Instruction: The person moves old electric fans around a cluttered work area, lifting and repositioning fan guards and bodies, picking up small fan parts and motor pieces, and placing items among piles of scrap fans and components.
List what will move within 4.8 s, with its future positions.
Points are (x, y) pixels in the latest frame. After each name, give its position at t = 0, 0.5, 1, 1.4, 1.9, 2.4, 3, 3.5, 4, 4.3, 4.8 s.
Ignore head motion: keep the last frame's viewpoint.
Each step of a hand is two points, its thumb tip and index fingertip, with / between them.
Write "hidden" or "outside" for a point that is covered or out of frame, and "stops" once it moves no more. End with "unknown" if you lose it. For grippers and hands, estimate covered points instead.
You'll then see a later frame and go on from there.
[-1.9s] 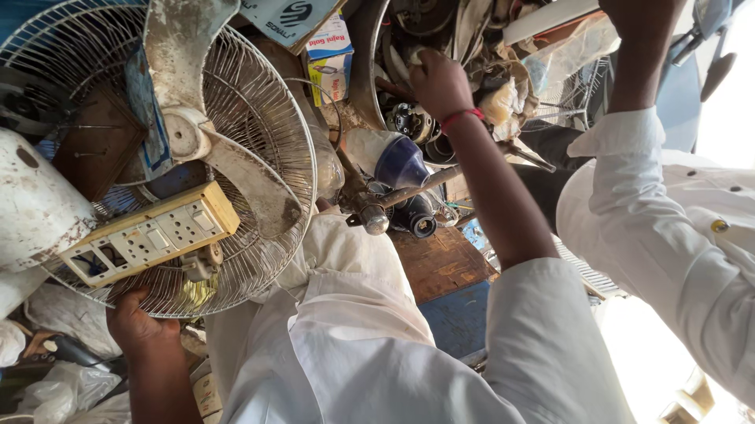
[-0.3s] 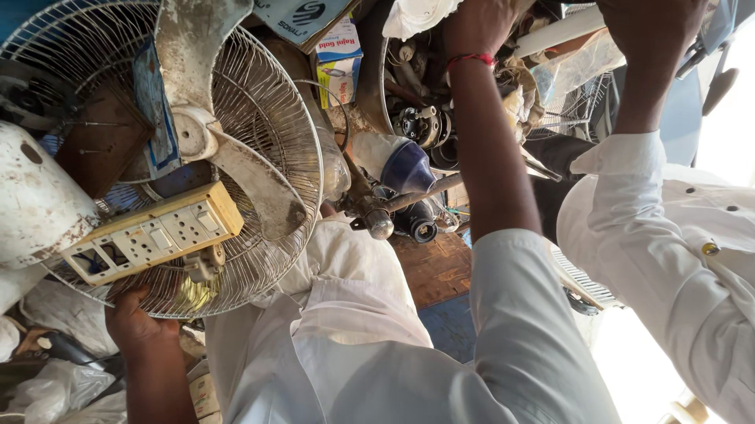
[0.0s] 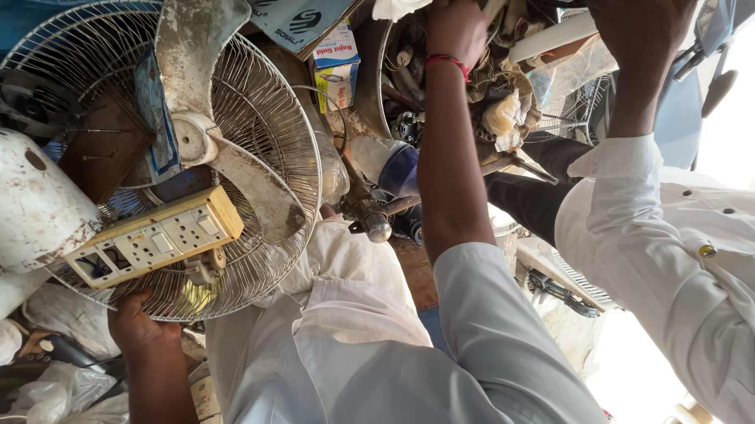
wire fan guard loaded with fan blade, switchboard and motor cover: (163, 163) (170, 169) (177, 176) (173, 175) (174, 169) (169, 154) (159, 156) (155, 164) (157, 163) (166, 164) (152, 159)
left hand: (146, 295)/(129, 264) (152, 301)/(136, 267) (157, 303)/(137, 278) (153, 303)/(134, 275) (156, 297)/(139, 268) (152, 280)/(133, 249) (140, 285)/(125, 261) (140, 295)/(126, 266) (141, 293)/(125, 262) (148, 292)/(132, 263) (136, 292)/(123, 263)
right hand: outside (390, 30)/(399, 22) (402, 34)/(412, 19) (399, 19)/(397, 11) (413, 29)/(413, 27) (490, 72)/(489, 59) (390, 94)/(394, 92) (427, 82)/(424, 66) (448, 85)/(439, 72) (449, 87)/(450, 77) (431, 103)/(417, 89)

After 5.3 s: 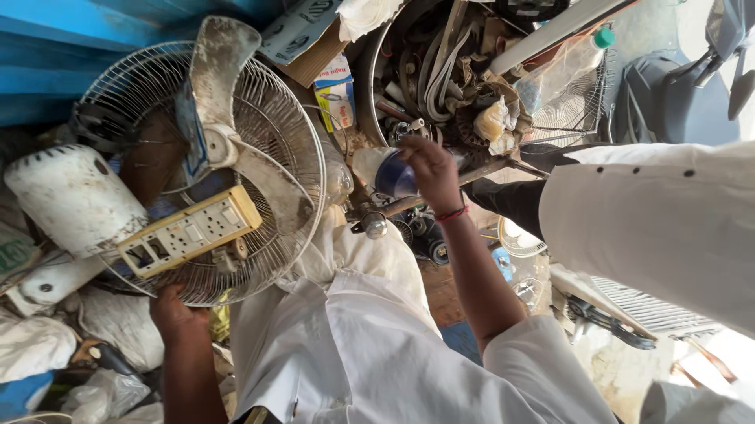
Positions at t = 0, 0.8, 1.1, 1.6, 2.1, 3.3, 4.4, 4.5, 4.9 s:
wire fan guard loaded with fan blade, switchboard and motor cover: (201, 174) (217, 154) (231, 155) (266, 150) (324, 163) (277, 152) (228, 191) (261, 195) (397, 230)
left hand: (184, 285)/(168, 262) (119, 246)/(126, 230) (122, 245)/(122, 204) (151, 227)/(145, 191) (212, 214)/(208, 183) (171, 227)/(168, 203) (92, 269)/(96, 235) (120, 264)/(125, 224) (279, 222)/(281, 188)
right hand: (411, 153)/(402, 139) (331, 225)/(340, 186) (340, 241)/(356, 200) (356, 233)/(367, 206) (404, 244)/(415, 218) (383, 226)/(391, 195) (347, 263)/(353, 226) (372, 263)/(378, 227) (477, 318)/(493, 274)

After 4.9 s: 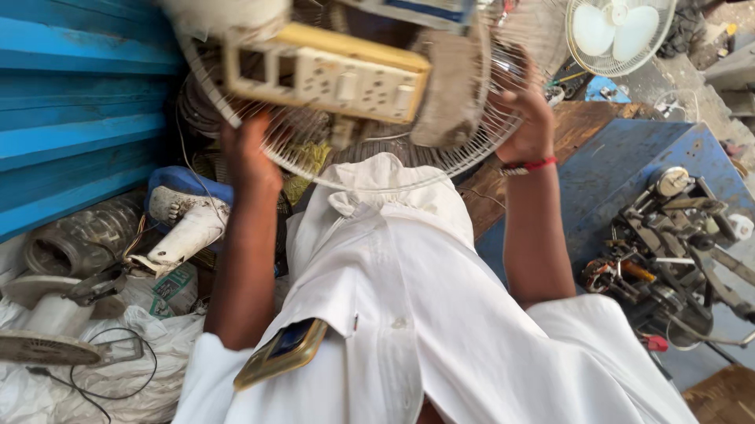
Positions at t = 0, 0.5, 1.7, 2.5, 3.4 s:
wire fan guard loaded with fan blade, switchboard and motor cover: (360, 59) (554, 69) (572, 39) (566, 74) (556, 90)
blue plastic funnel-shaped cover: (343, 12) (343, 12) (360, 28) outside (301, 17)
crumpled white cloth: hidden (324, 31) (324, 31) (324, 31) (339, 39)
left hand: (262, 122)/(250, 95) (410, 72)/(412, 63) (358, 67)/outside outside (306, 1)/(295, 15)
right hand: (508, 95)/(510, 42) (598, 171)/(609, 122) (578, 168)/(593, 144) (565, 194)/(582, 164) (551, 203)/(569, 184)

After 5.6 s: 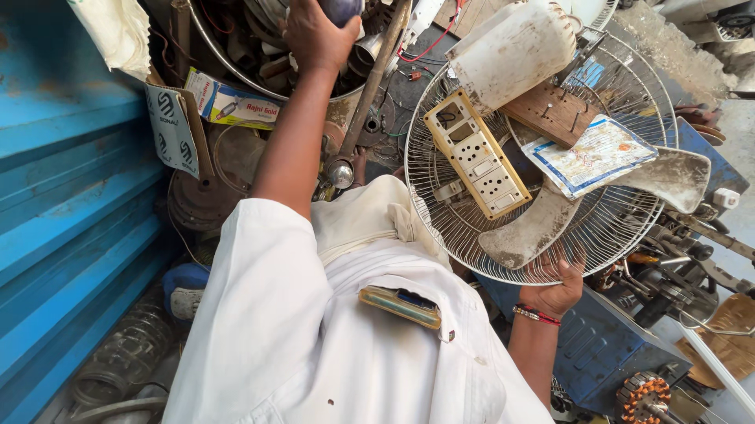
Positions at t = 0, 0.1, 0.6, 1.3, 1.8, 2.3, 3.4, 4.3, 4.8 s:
wire fan guard loaded with fan blade, switchboard and motor cover: (543, 155) (541, 153) (547, 144) (480, 96) (348, 125) (232, 229) (246, 231) (210, 242) (210, 244)
blue plastic funnel-shaped cover: (340, 9) (347, 30) (335, 39) stops
left hand: (362, 5)/outside (369, 42)/outside (371, 66)/(316, 2) (355, 131)/(353, 107) (293, 235)/(281, 219) (272, 310)/(265, 304) (244, 303)/(249, 289) (267, 290)/(255, 301) (261, 244)/(244, 237)
right hand: (564, 264)/(579, 239) (565, 263)/(581, 241) (580, 257)/(593, 234) (577, 216)/(581, 168) (479, 173)/(462, 122) (296, 211)/(264, 181) (393, 137)/(380, 124) (497, 113)/(488, 97) (468, 96)/(459, 81)

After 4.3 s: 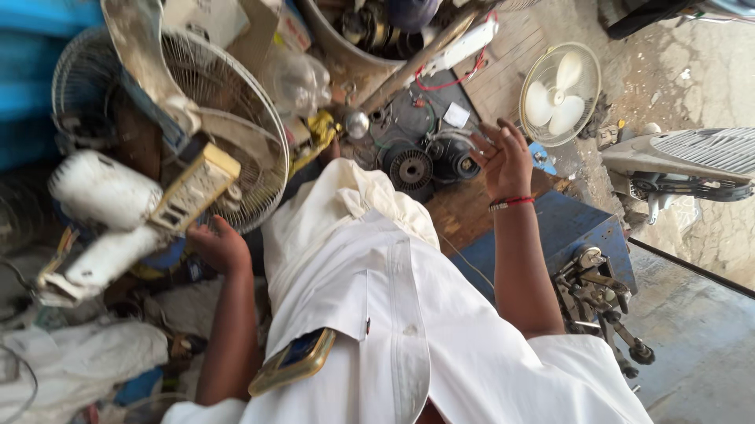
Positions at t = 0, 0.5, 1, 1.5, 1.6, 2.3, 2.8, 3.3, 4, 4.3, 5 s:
blue plastic funnel-shaped cover: (412, 12) (412, 12) (412, 12) (412, 12) (412, 12) (412, 12) (401, 2) outside outside outside outside
left hand: (213, 210)/(192, 217) (244, 149)/(229, 134) (246, 150)/(231, 134) (312, 83)/(308, 64) (329, 75)/(328, 54) (277, 134)/(269, 118) (252, 182)/(242, 172) (254, 163)/(244, 153) (251, 166)/(242, 158) (244, 199)/(236, 194) (253, 208)/(244, 202)
right hand: (506, 133)/(500, 120) (492, 105)/(488, 92) (467, 110)/(465, 94) (491, 157)/(490, 143) (491, 163)/(490, 149) (484, 57)/(487, 31) (394, 30)/outside outside outside outside outside

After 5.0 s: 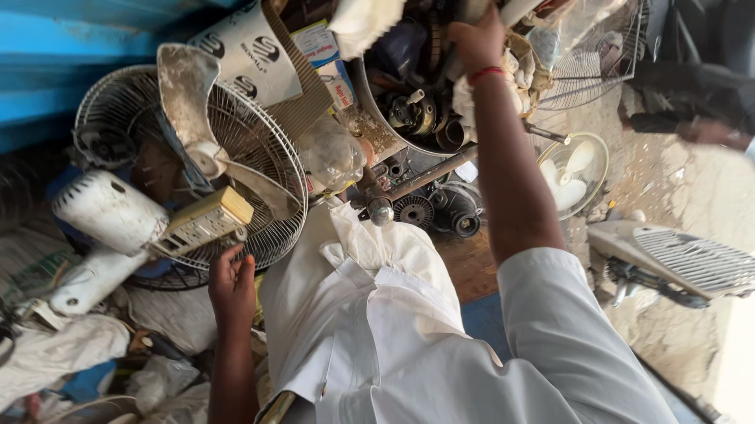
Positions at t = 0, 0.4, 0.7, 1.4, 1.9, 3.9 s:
bundle of grey rubber belts: (470, 14) (456, 27) (446, 36) (467, 37) (500, 44) (515, 71)
left hand: (251, 258)/(242, 247) (253, 257)/(244, 246) (256, 247)/(248, 234) (254, 257)/(246, 246) (286, 221)/(279, 202) (444, 70)/(439, 72)
right hand: (450, 15)/outside (469, 17)/outside (419, 45)/outside (447, 53)/(482, 19) (472, 62)/(484, 41) (481, 66)/(496, 41)

